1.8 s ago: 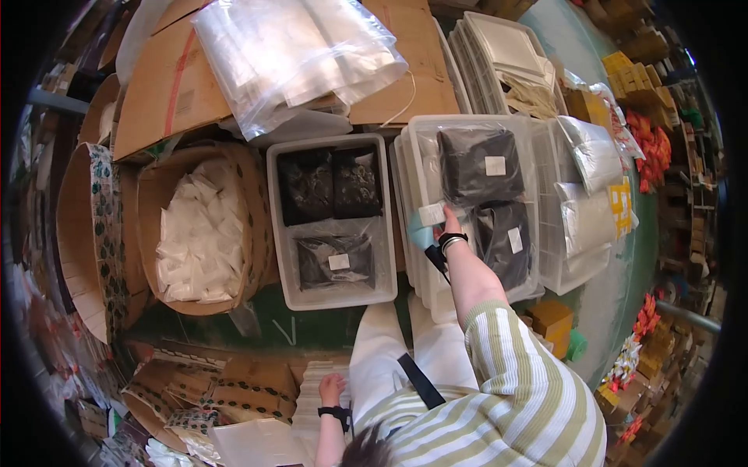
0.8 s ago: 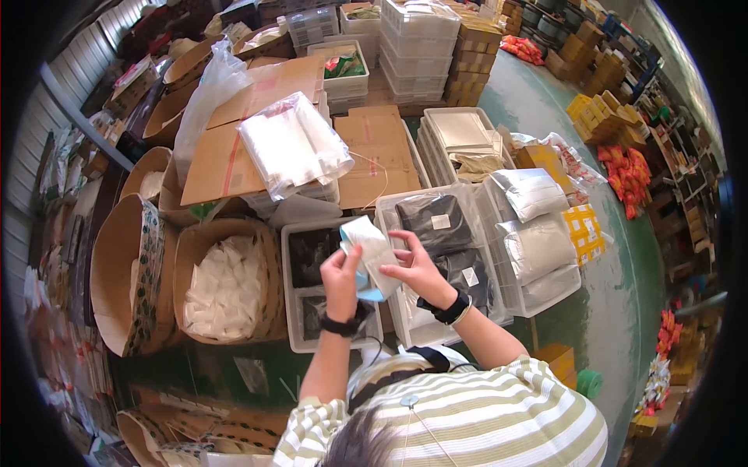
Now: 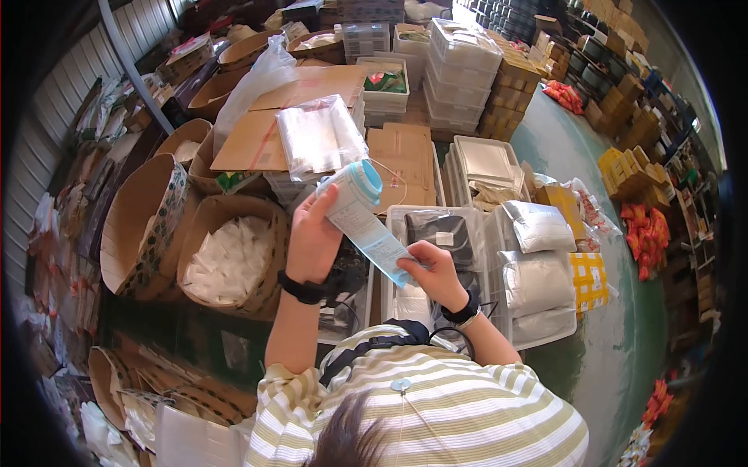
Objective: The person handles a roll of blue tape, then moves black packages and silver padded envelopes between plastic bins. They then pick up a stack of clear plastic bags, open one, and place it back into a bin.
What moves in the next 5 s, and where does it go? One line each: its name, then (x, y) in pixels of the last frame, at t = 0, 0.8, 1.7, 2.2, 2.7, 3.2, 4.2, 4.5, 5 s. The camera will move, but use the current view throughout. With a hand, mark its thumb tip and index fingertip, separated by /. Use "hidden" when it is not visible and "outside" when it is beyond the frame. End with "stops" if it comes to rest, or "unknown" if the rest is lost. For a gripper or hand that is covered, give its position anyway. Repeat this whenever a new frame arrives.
roll of white labels on blue backing tape: (354, 189) (376, 201) (373, 236) (348, 225) (328, 222) (394, 245) (400, 267) (399, 287) (369, 257)
left hand: (331, 187)/(347, 180) (374, 201)/(375, 193) (346, 229)/(369, 219) (305, 234)/(347, 211) (284, 239)/(327, 207) (387, 253)/(396, 237) (412, 289)/(420, 278) (407, 308)/(410, 295) (329, 252)/(382, 243)
right hand: (401, 263)/(403, 256) (396, 232)/(408, 201) (386, 266)/(392, 256) (434, 257)/(436, 251) (457, 268)/(459, 267) (410, 260)/(420, 201) (432, 232)/(379, 254) (442, 210)/(394, 215) (438, 287)/(375, 299)

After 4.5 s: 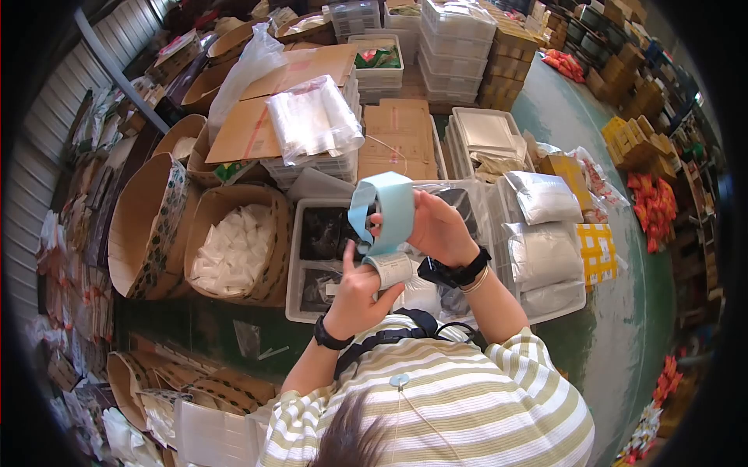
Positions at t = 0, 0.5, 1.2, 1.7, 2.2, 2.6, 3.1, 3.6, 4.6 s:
roll of white labels on blue backing tape: (389, 269) (356, 239) (326, 217) (348, 218) (387, 260) (352, 231) (332, 216) (383, 244) (360, 236)
left hand: (400, 290)/(403, 275) (313, 237)/(371, 223) (276, 224)/(332, 197) (360, 227)/(365, 211) (343, 242)/(393, 251) (296, 217)/(360, 209) (314, 214)/(343, 200) (389, 252)/(398, 240) (356, 230)/(376, 221)
right hand: (427, 186)/(379, 193) (426, 268)/(366, 282) (410, 258)/(406, 260) (401, 247)/(367, 280) (433, 217)/(371, 227) (398, 292)/(369, 283) (418, 309)/(418, 287) (423, 206)/(377, 218) (403, 300)/(398, 275)

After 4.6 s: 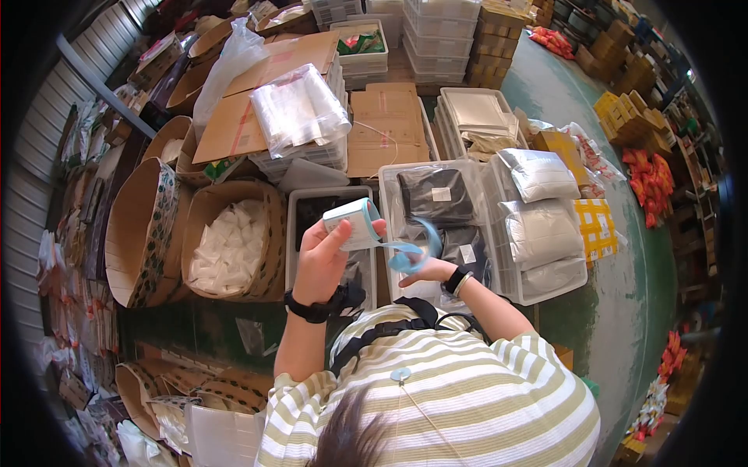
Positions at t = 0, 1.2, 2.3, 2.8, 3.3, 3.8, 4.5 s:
roll of white labels on blue backing tape: (351, 225) (370, 232) (389, 250) (366, 227) (364, 221) (373, 260) (348, 225)
left hand: (343, 220)/(364, 209) (344, 215)/(375, 214) (371, 241)/(398, 248) (311, 219)/(374, 212) (370, 235)/(375, 223) (372, 270)/(379, 252) (351, 235)/(361, 219)
right hand: (401, 287)/(394, 262) (398, 260)/(385, 264) (414, 199)/(385, 205) (393, 310)/(375, 295) (414, 269)/(404, 250) (437, 205)/(441, 183) (378, 248)/(379, 244)

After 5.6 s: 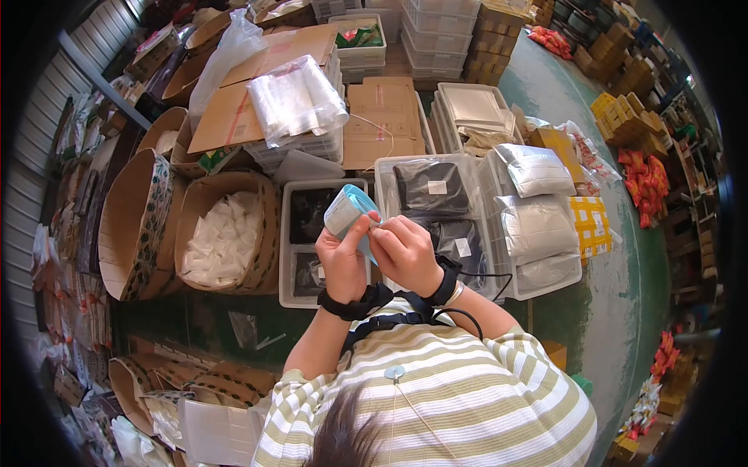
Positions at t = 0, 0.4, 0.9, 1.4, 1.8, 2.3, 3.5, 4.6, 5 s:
roll of white labels on blue backing tape: (351, 212) (351, 209) (355, 207) (356, 206) (352, 204) (338, 207) (338, 243) outside outside
strip of blue backing paper: hidden hidden hidden hidden hidden (376, 244) (366, 266) (461, 443) (476, 431)
left hand: (362, 218)/(360, 209) (363, 213)/(363, 205) (356, 204)/(365, 199) (358, 204)/(365, 197) (345, 201)/(357, 195) (324, 200)/(339, 191) (337, 245)/(342, 239) outside outside
right hand: (374, 239)/(378, 236) (375, 233)/(380, 233) (376, 229)/(381, 229) (379, 225)/(380, 228) (376, 226)/(377, 227) (367, 245)/(367, 236) (349, 247)/(345, 242) (442, 454)/(431, 457) (476, 434)/(469, 437)

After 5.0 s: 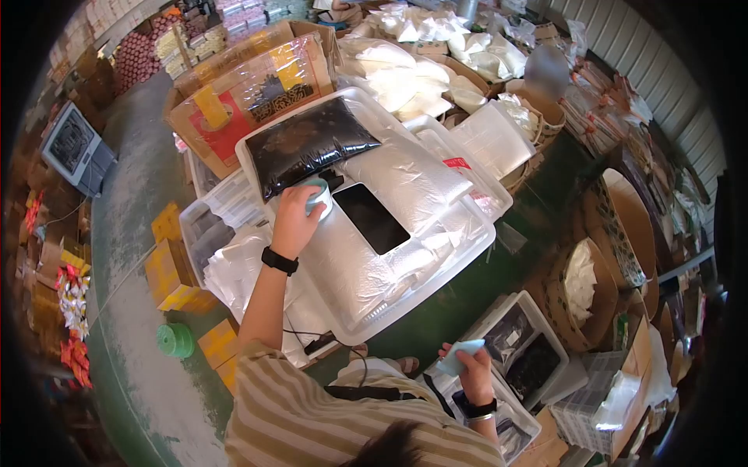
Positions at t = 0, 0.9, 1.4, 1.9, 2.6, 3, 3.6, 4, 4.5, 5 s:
strip of blue backing paper: (460, 356) (343, 346) (324, 366) (333, 386) (318, 393) (322, 389) (322, 390) (322, 388) (320, 389) (313, 384)
left hand: (320, 204)/(316, 189) (311, 341)/(308, 335) (295, 361)/(290, 352) (293, 370)/(288, 366) (284, 378)/(278, 375) (287, 380)/(280, 375) (288, 384)/(288, 374) (290, 377)/(282, 372) (289, 387)/(287, 375) (294, 378)/(280, 367)
right hand: (460, 354)/(456, 345) (331, 337)/(322, 327) (313, 353)/(308, 344) (299, 364)/(294, 359) (289, 370)/(285, 365) (295, 374)/(288, 367) (295, 373)/(287, 365) (298, 371)/(291, 363) (304, 361)/(292, 361) (301, 372)/(289, 358)

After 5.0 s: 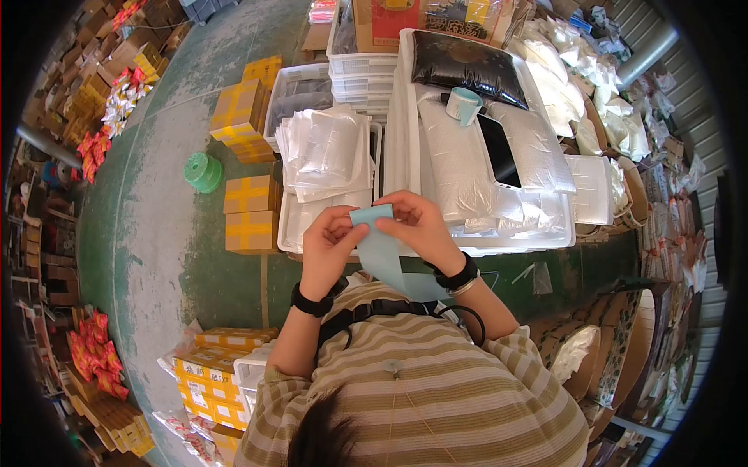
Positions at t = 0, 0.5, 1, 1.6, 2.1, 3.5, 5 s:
left hand: (364, 229)/(358, 210) (360, 228)/(362, 217) (360, 225)/(353, 200) (369, 233)/(372, 214) (372, 230)/(367, 205) (373, 231)/(365, 212) (376, 236)/(377, 222)
right hand: (380, 226)/(377, 206) (391, 232)/(378, 222) (388, 222)/(381, 201) (395, 229)/(385, 223) (394, 228)/(390, 221) stops

